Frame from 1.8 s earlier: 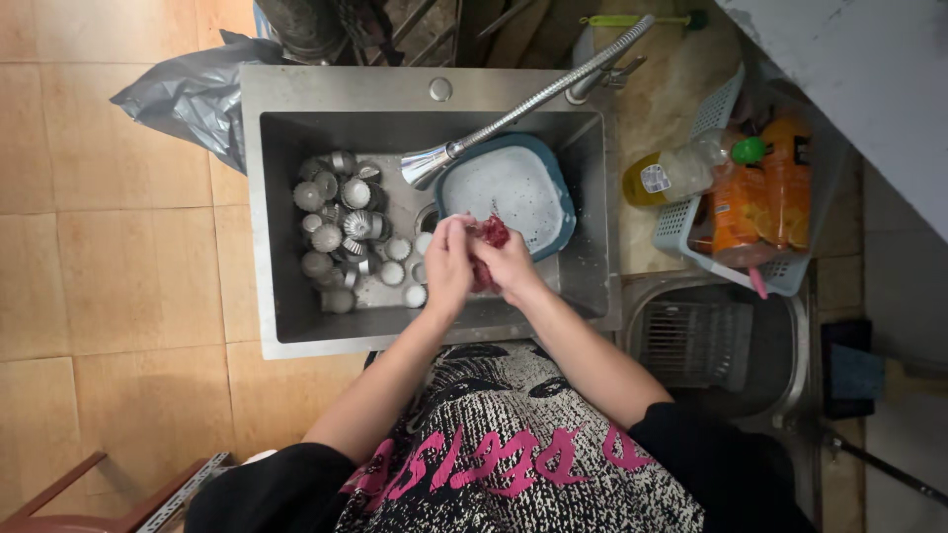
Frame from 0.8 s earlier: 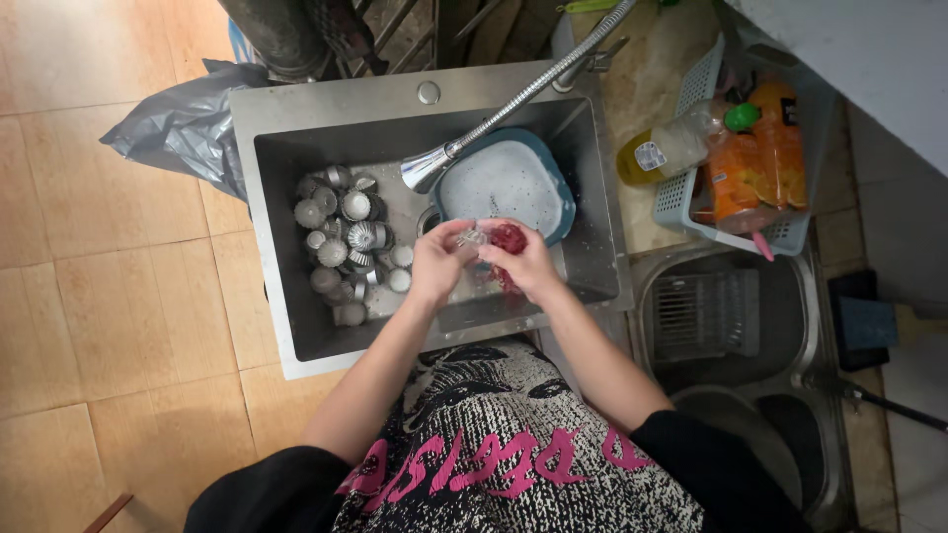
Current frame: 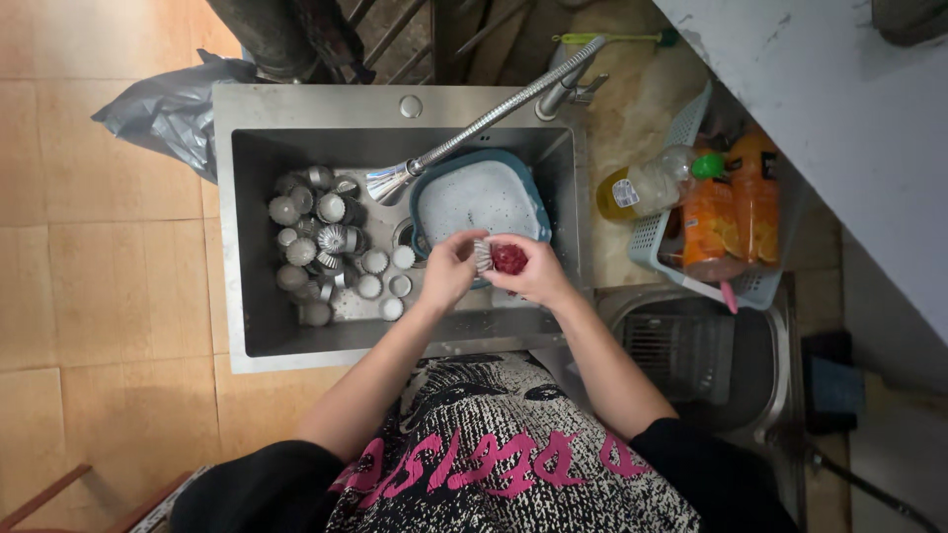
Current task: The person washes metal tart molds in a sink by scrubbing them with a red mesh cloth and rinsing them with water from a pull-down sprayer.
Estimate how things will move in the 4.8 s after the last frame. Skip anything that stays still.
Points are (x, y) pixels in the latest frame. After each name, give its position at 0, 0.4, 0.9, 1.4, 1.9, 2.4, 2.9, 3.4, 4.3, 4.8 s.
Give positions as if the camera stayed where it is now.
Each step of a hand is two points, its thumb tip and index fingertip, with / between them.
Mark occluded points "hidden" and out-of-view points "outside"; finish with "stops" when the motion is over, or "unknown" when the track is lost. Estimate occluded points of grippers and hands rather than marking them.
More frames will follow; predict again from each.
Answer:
red mesh cloth: (508, 259) (523, 258) (521, 262) (495, 265) (499, 219) (439, 242) (505, 227) (470, 224) (489, 229) (485, 253)
fluted metal tart mold: (481, 256) (504, 257) (494, 265) (428, 263) (406, 242) (533, 234) (410, 222) (424, 230) (422, 228) (358, 258)
fluted metal tart mold: hidden hidden hidden (467, 244) (436, 244) (568, 243) (447, 219) (448, 243) (454, 231) (365, 261)
left hand: (483, 251)/(486, 233) (495, 245)/(506, 233) (483, 258)/(500, 237) (423, 240)/(435, 235) (432, 247)/(427, 225) (553, 245)/(557, 218) (433, 224)/(428, 203) (442, 220)/(450, 217) (446, 238)/(441, 215) (333, 243)/(349, 243)
right hand: (488, 275)/(487, 245) (504, 278)/(503, 238) (506, 285)/(501, 246) (491, 244)/(481, 225) (476, 221)/(485, 214) (444, 259)/(455, 236) (503, 194)/(490, 196) (461, 234)/(461, 205) (509, 215)/(503, 200) (504, 227)/(483, 222)

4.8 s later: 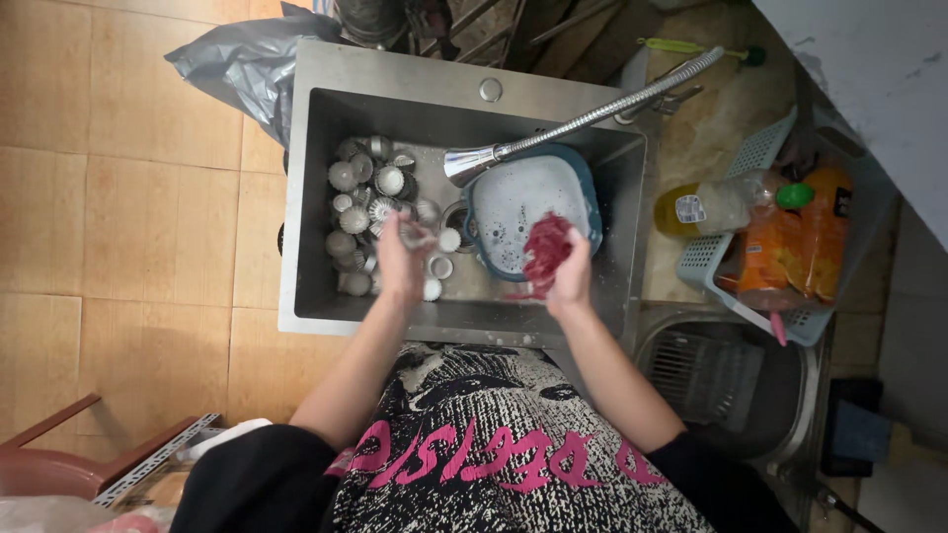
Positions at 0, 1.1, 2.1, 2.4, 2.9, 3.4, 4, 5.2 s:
red mesh cloth: (545, 250) (511, 246) (483, 280) (538, 281) (561, 253) (593, 114) (562, 82) (562, 82)
blue plastic basin: (532, 210) (532, 210) (532, 210) (532, 210) (532, 210) (532, 210) (532, 210) (501, 191)
fluted metal tart mold: (421, 238) (490, 254) hidden hidden hidden hidden hidden hidden
left hand: (393, 215)/(408, 218) (465, 224)/(499, 229) (431, 228)/(440, 233) (469, 234)/(481, 239) (545, 227)/(552, 233) (494, 268)/(486, 263) (485, 285)/(477, 281) (490, 190)/(479, 196)
right hand: (570, 227)/(548, 219) (499, 249)/(504, 220) (481, 278)/(487, 284) (551, 264)/(545, 264) (555, 232)/(542, 226) (580, 92)/(572, 104) (618, 130)/(624, 119) (535, 274)/(532, 277)

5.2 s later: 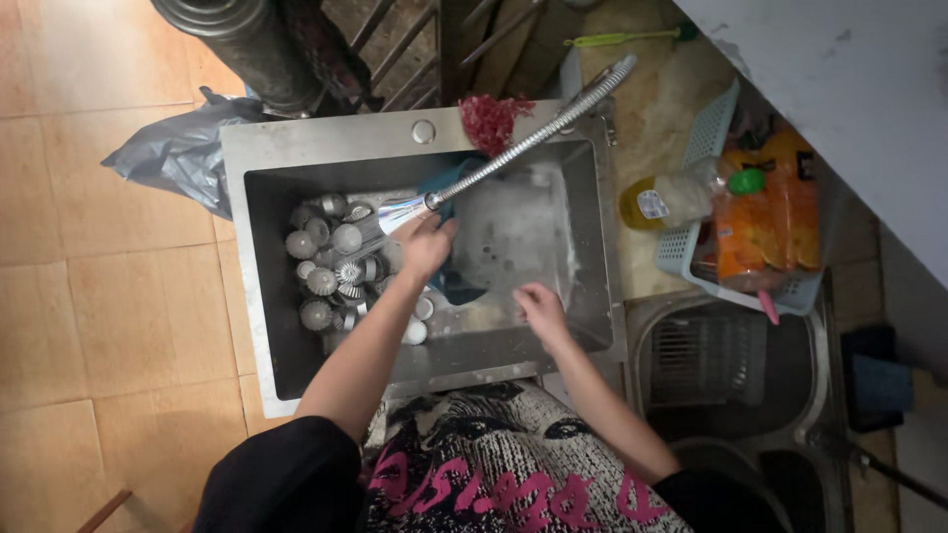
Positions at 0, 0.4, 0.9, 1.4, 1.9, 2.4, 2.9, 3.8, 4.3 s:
red mesh cloth: (489, 120) (489, 120) (489, 120) (489, 120) (489, 120) (489, 120) (489, 120) (489, 120) (503, 242)
blue plastic basin: (459, 230) (479, 212) (474, 255) (425, 264) (481, 249) (434, 250) (440, 251) (450, 262) (461, 287)
chrome flexible faucet sprayer: (403, 213) (403, 213) (403, 213) (410, 220) (462, 256) stops
left hand: (453, 224)/(444, 232) (477, 254)/(465, 253) (430, 259)/(425, 273) (372, 267)/(372, 284) (412, 260)/(428, 283) (374, 276)/(391, 277) (399, 294)/(414, 312) (426, 300)/(424, 301) (428, 307)/(425, 321)
right hand: (518, 293)/(517, 295) (523, 298)/(523, 298) (538, 291)/(536, 295) (393, 230)/(400, 207) (441, 299)/(437, 282) (413, 302)/(420, 288) (411, 280)/(430, 256) (505, 160)/(520, 143) (493, 238)/(492, 224)

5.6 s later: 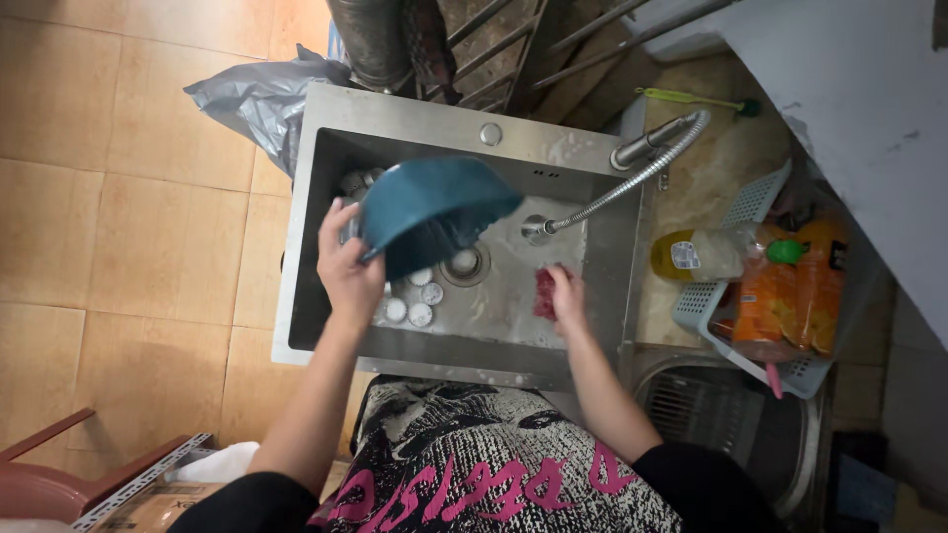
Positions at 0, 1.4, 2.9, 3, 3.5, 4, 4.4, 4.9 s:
red mesh cloth: (547, 293) (438, 310) hidden hidden (470, 228) (492, 309) (510, 293) (538, 268)
blue plastic basin: (434, 212) (424, 266) (458, 271) (466, 275) (476, 290) (453, 272) (475, 288) (448, 291)
left hand: (373, 242)/(366, 253) (380, 308)/(378, 332) (396, 313)/(398, 289) (391, 304)/(383, 271) (416, 328)/(415, 303) (395, 305)/(382, 261) (403, 311)/(404, 279) (387, 305)/(378, 265)
right hand: (553, 265)/(545, 271) (434, 312)/(441, 289) (478, 228)/(476, 219) (499, 264)/(498, 246) (482, 217)/(476, 224) (493, 317)/(491, 306) (415, 278)/(410, 267) (544, 264)/(552, 256)

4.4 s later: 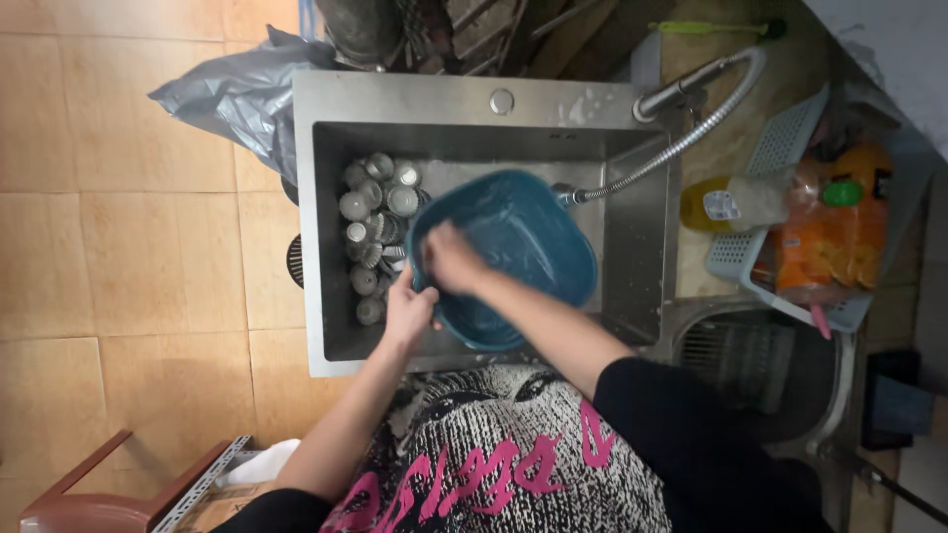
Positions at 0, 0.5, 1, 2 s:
red mesh cloth: (539, 258) (569, 230) (594, 93) (583, 75)
blue plastic basin: (504, 259) (476, 266) (485, 269) (514, 252)
left hand: (432, 293)/(428, 259) (414, 288)/(398, 248) (426, 291)/(409, 258) (452, 250)/(434, 225)
right hand: (436, 255)/(430, 244) (574, 224)/(582, 215) (609, 108)/(618, 78) (459, 214)/(465, 210)

